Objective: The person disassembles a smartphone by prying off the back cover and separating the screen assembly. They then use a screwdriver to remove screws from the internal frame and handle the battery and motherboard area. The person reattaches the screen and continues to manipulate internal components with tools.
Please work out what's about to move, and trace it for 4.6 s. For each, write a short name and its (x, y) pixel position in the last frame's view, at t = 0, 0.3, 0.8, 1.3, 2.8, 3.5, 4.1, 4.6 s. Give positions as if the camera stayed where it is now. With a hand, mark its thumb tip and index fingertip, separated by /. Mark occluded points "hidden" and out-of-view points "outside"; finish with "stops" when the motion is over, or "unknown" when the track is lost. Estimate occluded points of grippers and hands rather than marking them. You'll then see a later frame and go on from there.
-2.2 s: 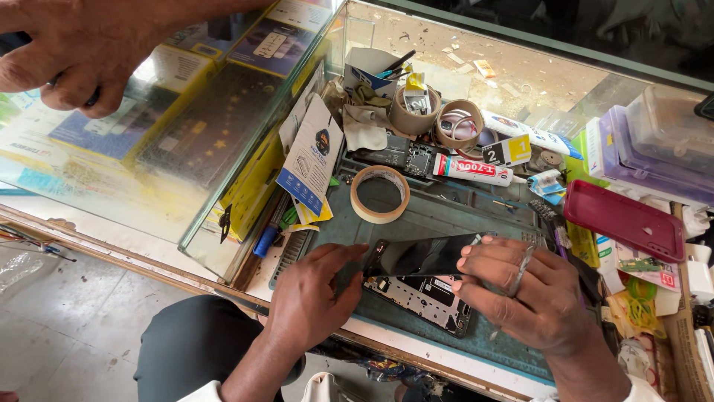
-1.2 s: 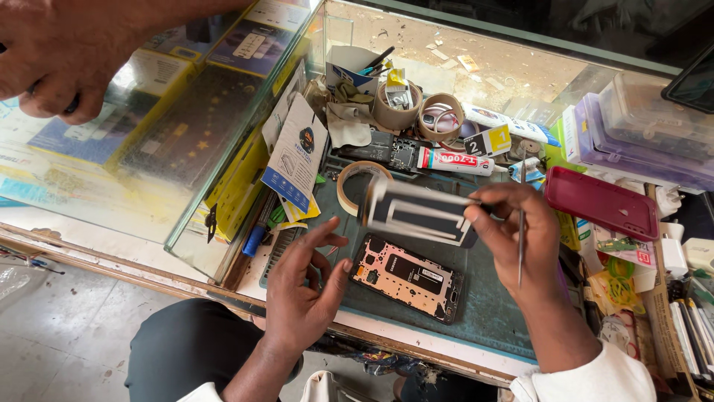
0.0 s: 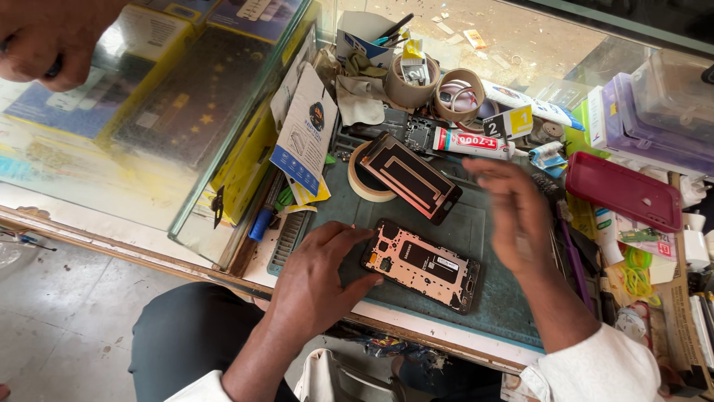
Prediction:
thin metal pry tool: (520, 229) (498, 241) (485, 278) (481, 285) (474, 281) (475, 281) (475, 280) (553, 234)
left hand: (376, 281)/(366, 229) (382, 293)/(373, 214) (385, 296)/(381, 216) (385, 297)/(386, 208) (385, 294)/(382, 208) stops
right hand: (490, 190)/(474, 169) (475, 233)/(461, 207) (440, 287)/(435, 274) (435, 291)/(433, 278) (429, 286)/(426, 272) (428, 286)/(425, 273) (428, 286)/(426, 273) (524, 214)/(508, 198)

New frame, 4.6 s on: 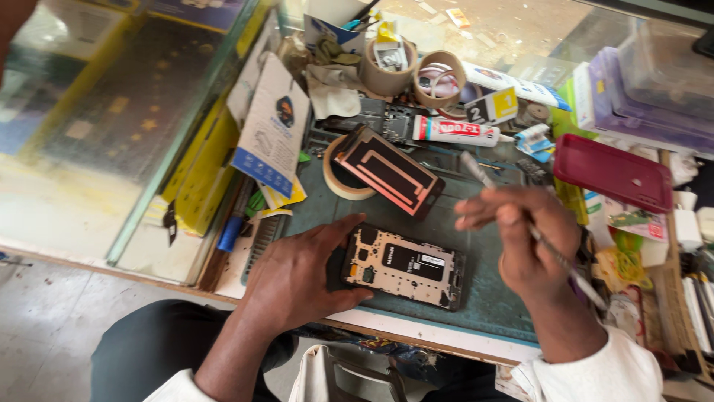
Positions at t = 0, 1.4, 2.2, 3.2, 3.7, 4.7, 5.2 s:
thin metal pry tool: (533, 231) (522, 191) (582, 143) (535, 164) (571, 153) (552, 177) (480, 225)
right hand: (502, 211)/(486, 194) (501, 179)/(496, 155) (544, 149)/(543, 130) (527, 165)/(507, 151) (525, 158)/(513, 142) (539, 180)/(527, 154) (470, 226)/(452, 219)

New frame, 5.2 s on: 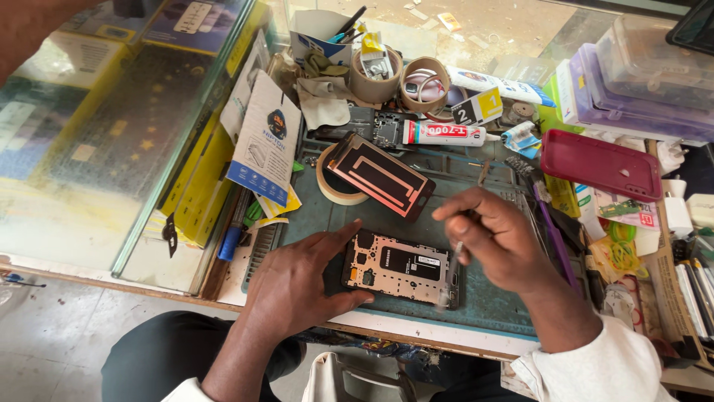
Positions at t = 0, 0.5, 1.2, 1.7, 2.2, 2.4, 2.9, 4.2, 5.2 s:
opened smartphone body with exposed metal frame: (400, 269) (401, 269) (402, 268) (398, 275) (399, 275) (400, 274) (399, 275) (398, 275) (358, 276)
thin metal pry tool: (469, 223) (427, 229) (522, 203) (507, 212) (501, 213) (498, 213) (494, 214) (439, 240) (481, 196)
left hand: (368, 302)/(357, 214) (369, 304)/(357, 215) (369, 303)/(356, 216) (367, 318)/(358, 217) (369, 317)/(362, 218) (371, 313)/(361, 221) (370, 311)/(360, 223) (367, 310)/(352, 223) (349, 325)/(317, 237)
right hand: (458, 226)/(442, 220) (418, 239)/(416, 227) (509, 194)/(510, 189) (487, 203)/(485, 203) (477, 207)/(473, 202) (475, 208)/(472, 202) (471, 209)/(468, 203) (421, 257)/(418, 241) (477, 196)/(473, 184)

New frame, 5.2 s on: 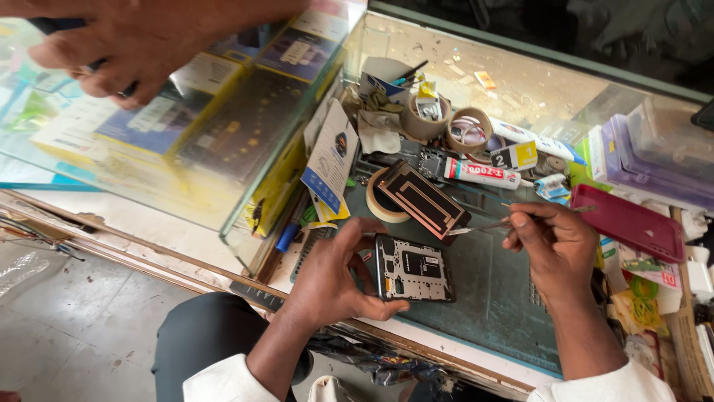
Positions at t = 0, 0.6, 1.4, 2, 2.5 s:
opened smartphone body with exposed metal frame: (413, 269) (288, 194) (219, 127) stops
thin metal pry tool: (522, 221) (531, 209) (452, 135) (296, 89) (306, 100)
left hand: (402, 309)/(379, 232) (287, 247)/(211, 151) (244, 167)/(156, 138) (242, 180)/(166, 134) (236, 177)/(162, 129)
right hand: (519, 220)/(516, 209) (533, 207)/(528, 197) (418, 110)/(372, 117) (258, 109)/(246, 96) (248, 124)/(239, 118)

